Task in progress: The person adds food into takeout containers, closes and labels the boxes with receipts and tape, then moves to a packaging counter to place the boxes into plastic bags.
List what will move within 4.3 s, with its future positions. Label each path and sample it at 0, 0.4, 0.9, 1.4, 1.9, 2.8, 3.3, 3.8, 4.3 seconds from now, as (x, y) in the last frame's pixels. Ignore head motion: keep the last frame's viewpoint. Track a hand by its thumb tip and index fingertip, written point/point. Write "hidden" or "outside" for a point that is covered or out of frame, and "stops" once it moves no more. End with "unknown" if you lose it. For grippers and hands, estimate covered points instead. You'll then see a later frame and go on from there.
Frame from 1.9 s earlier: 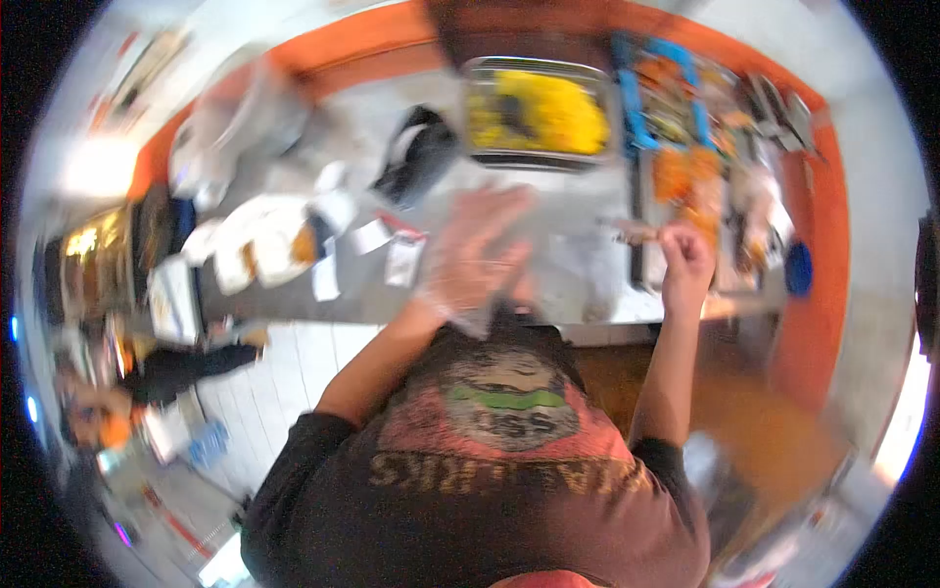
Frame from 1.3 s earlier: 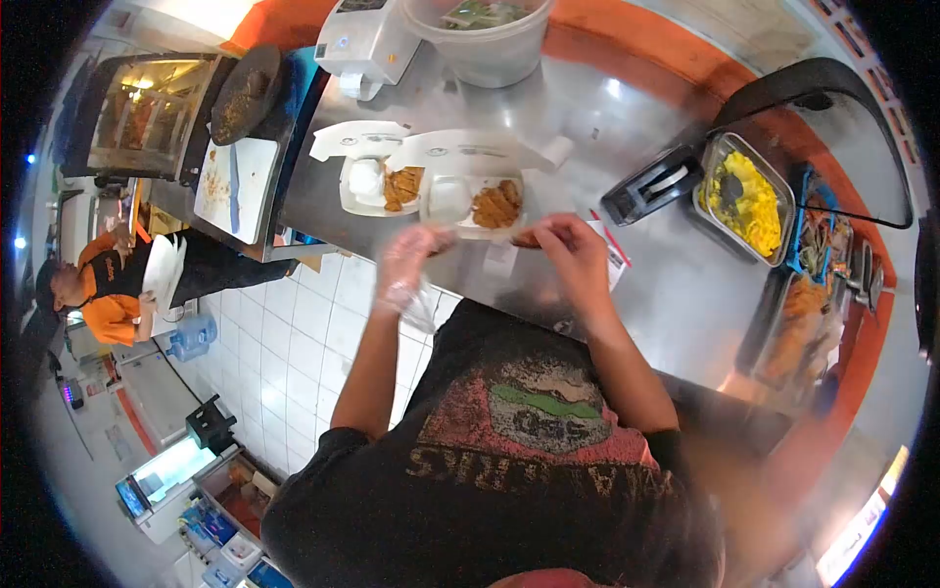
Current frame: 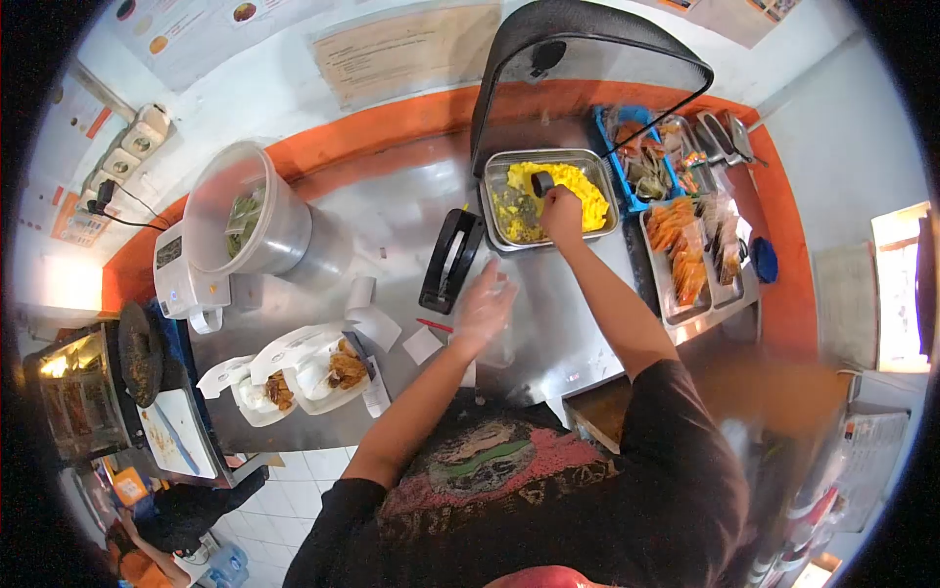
metal serving scoop: (543, 184) (536, 170) (522, 180) (498, 185) (495, 217) (346, 290) (571, 194) (536, 205) (517, 231)
left hand: (509, 285)/(496, 261) (518, 240)/(488, 225) (517, 243)/(490, 224) (514, 241)/(488, 219) (468, 339)/(475, 319) (387, 398)/(392, 389) (512, 289)/(493, 266) (524, 253)/(505, 241) (518, 260)/(518, 254)
right hand: (548, 197)/(548, 195) (530, 191)/(533, 185) (521, 199)/(523, 199) (514, 195)/(513, 197) (517, 225)/(519, 226) (362, 320)/(361, 316) (571, 210)/(575, 212) (537, 216)/(542, 217) (533, 234)/(536, 238)

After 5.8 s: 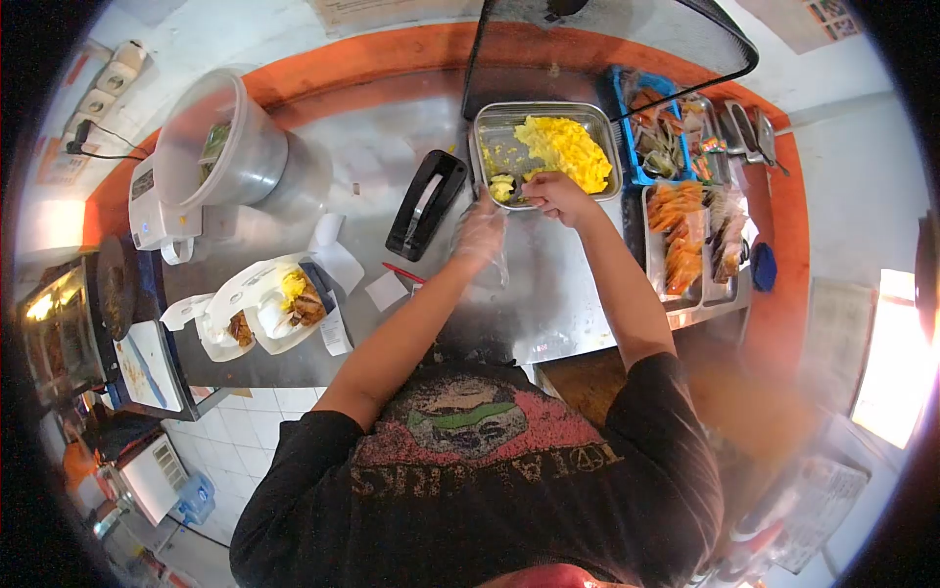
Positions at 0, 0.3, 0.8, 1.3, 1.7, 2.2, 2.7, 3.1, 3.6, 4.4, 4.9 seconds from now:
metal serving scoop: (505, 188) (524, 165) (290, 306) (228, 335) (231, 333) (486, 189) hidden hidden hidden hidden hidden
left hand: (501, 214)/(487, 191) (485, 247)/(489, 237) (274, 383)/(270, 352) (219, 433)/(215, 407) (194, 408)/(192, 381) (198, 385)/(198, 357) (198, 379)/(197, 355) (202, 386)/(201, 366) (199, 386)/(196, 365) (196, 389)/(192, 366) (198, 397)/(197, 376)
right hand: (523, 188)/(529, 192) (545, 170)/(546, 174) (317, 291)/(319, 294) (246, 344)/(246, 336) (257, 342)/(261, 342) (525, 187)/(532, 179) (188, 151)/(185, 140) (234, 140)/(230, 133) (187, 146)/(192, 136) (174, 158)/(176, 150) (170, 165)/(176, 160)

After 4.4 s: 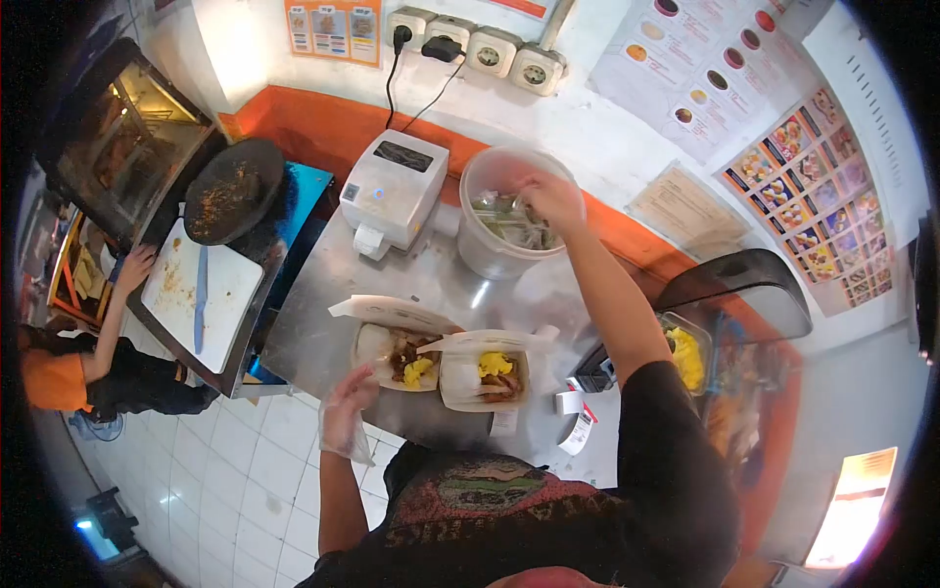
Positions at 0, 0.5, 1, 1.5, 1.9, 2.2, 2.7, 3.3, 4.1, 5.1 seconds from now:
orange and white takeout box: (483, 370) (483, 370) (483, 370) (483, 370) (485, 369) (496, 378) stops
red pen: (587, 412) (587, 412) (587, 412) (587, 412) (587, 412) (587, 412) (587, 412) (592, 429) (537, 447) (669, 450)
plastic packet of greens: hidden (503, 195) (496, 372) stops
plastic packet of greens: hidden hidden (515, 371) (390, 330) stops
left hand: (367, 395)/(367, 368) (343, 401)/(337, 377) (363, 386)/(361, 359) (361, 426)/(357, 387) (440, 392)/(443, 361) (465, 379)/(470, 360) (476, 404)/(479, 384) (498, 449)/(508, 436) (499, 451)/(508, 441) (459, 380)/(455, 352)
right hand: (524, 194)/(522, 188) (495, 188)/(493, 187) (510, 378)/(508, 363) (427, 344)/(426, 326) (551, 356)/(561, 342) (561, 371)/(562, 363) (602, 417)/(603, 409) (589, 444)/(588, 433) (534, 442)/(531, 436) (738, 459)/(758, 425)

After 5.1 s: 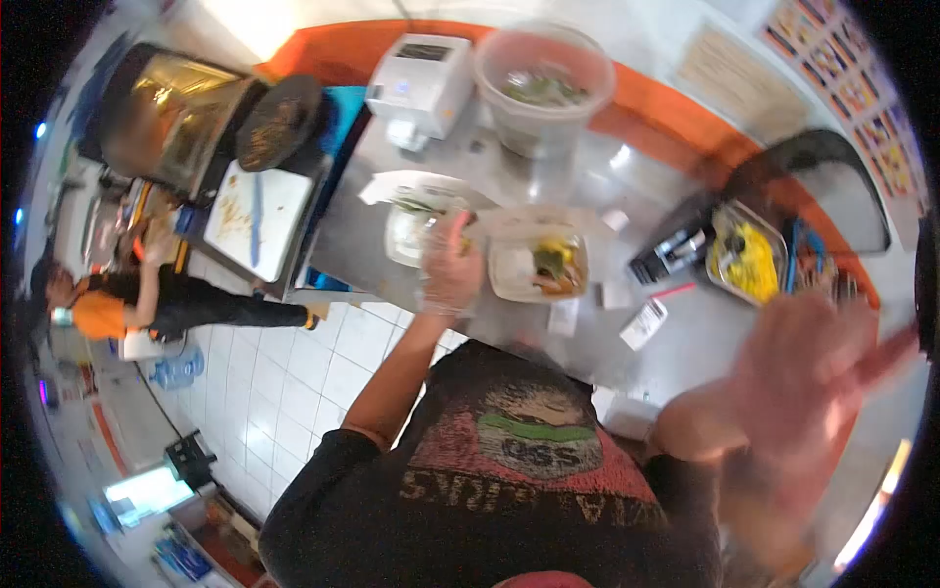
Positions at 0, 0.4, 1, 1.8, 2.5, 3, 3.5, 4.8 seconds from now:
orange and white takeout box: (538, 260) (541, 261) (549, 258) (546, 264) (552, 274) (540, 277) (539, 281) (552, 283)
left hand: (472, 243)/(464, 211) (484, 256)/(483, 226) (485, 277)/(479, 274) (489, 291)/(491, 279) (506, 304)/(513, 292) (501, 293)/(495, 285) (502, 280)/(488, 283) (524, 308)/(538, 260)
right hand: (790, 328)/(819, 266) (784, 396)/(822, 316) (585, 279)/(585, 253) (694, 345)/(765, 192) (597, 270)/(599, 252) (575, 275)/(587, 283) (572, 286)/(590, 283) (574, 315)/(583, 277)

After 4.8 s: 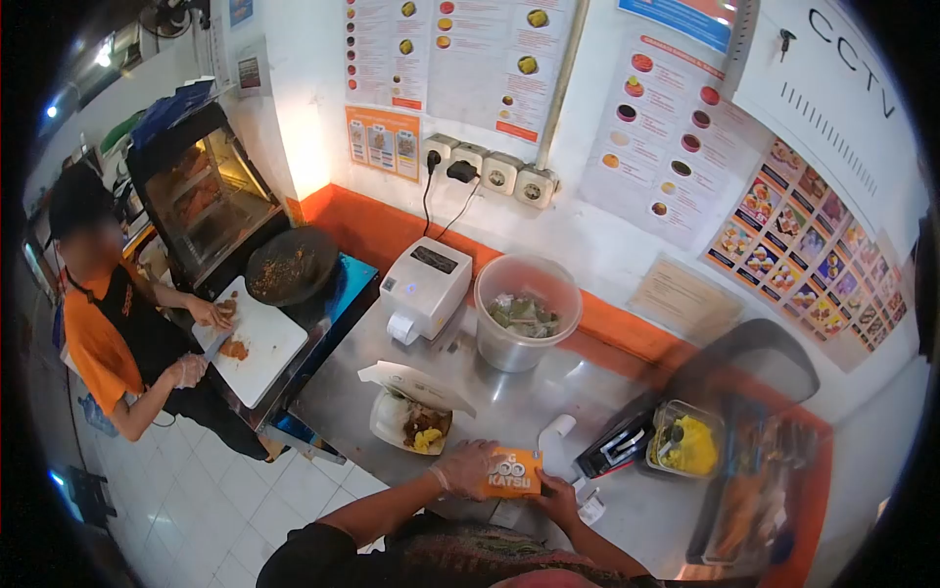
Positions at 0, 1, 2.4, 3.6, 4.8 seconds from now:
left hand: (486, 490)/(502, 454) (471, 494)/(506, 464) (502, 493)/(520, 463) (500, 486)/(506, 452) (499, 486)/(504, 449)
right hand: (528, 499)/(538, 469) (528, 496)/(536, 470) (546, 489)/(549, 477) (593, 457)/(595, 457) (508, 482)/(523, 481)

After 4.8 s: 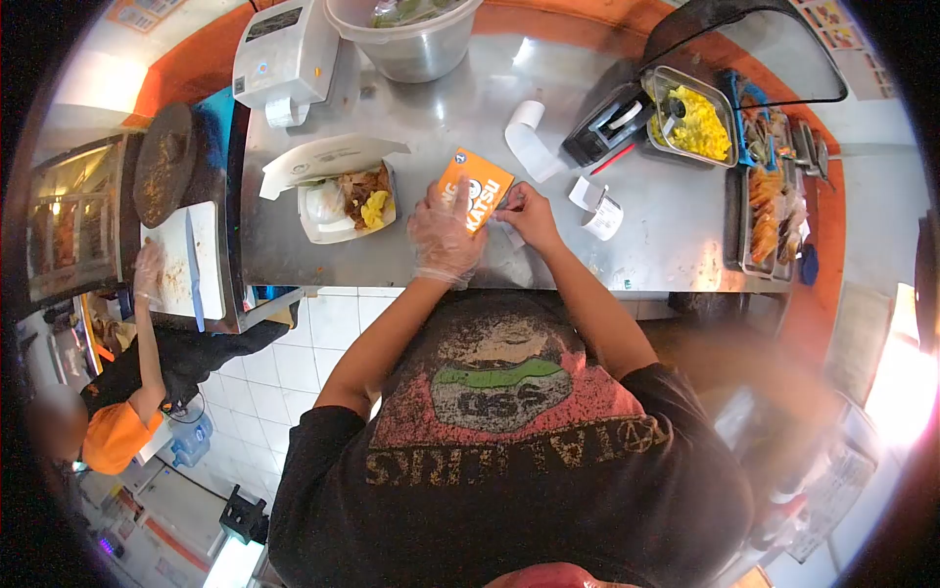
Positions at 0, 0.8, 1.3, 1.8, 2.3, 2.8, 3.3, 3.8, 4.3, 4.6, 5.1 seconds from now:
orange and white takeout box: (344, 193) (344, 193) (344, 193) (344, 193) (344, 193) (344, 193) (344, 193) (344, 193) (346, 194) (350, 211) (358, 216)
left hand: (481, 226)/(463, 177) (468, 239)/(446, 179) (369, 245)/(440, 207) (372, 244)/(437, 209) (388, 252)/(442, 216) (388, 235)/(438, 209) (419, 232)/(459, 223) (400, 230)/(430, 212) (282, 208)/(279, 193) (312, 266)/(305, 253) (314, 262)/(312, 270)
right hand: (493, 214)/(510, 205) (491, 189)/(505, 165) (456, 220)/(445, 202) (458, 225)/(458, 222) (483, 193)/(484, 195) (480, 185)/(478, 169) (440, 228)/(438, 224) (488, 188)/(483, 184) (458, 112)/(467, 75) (391, 184)/(380, 167) (374, 196)/(384, 191)

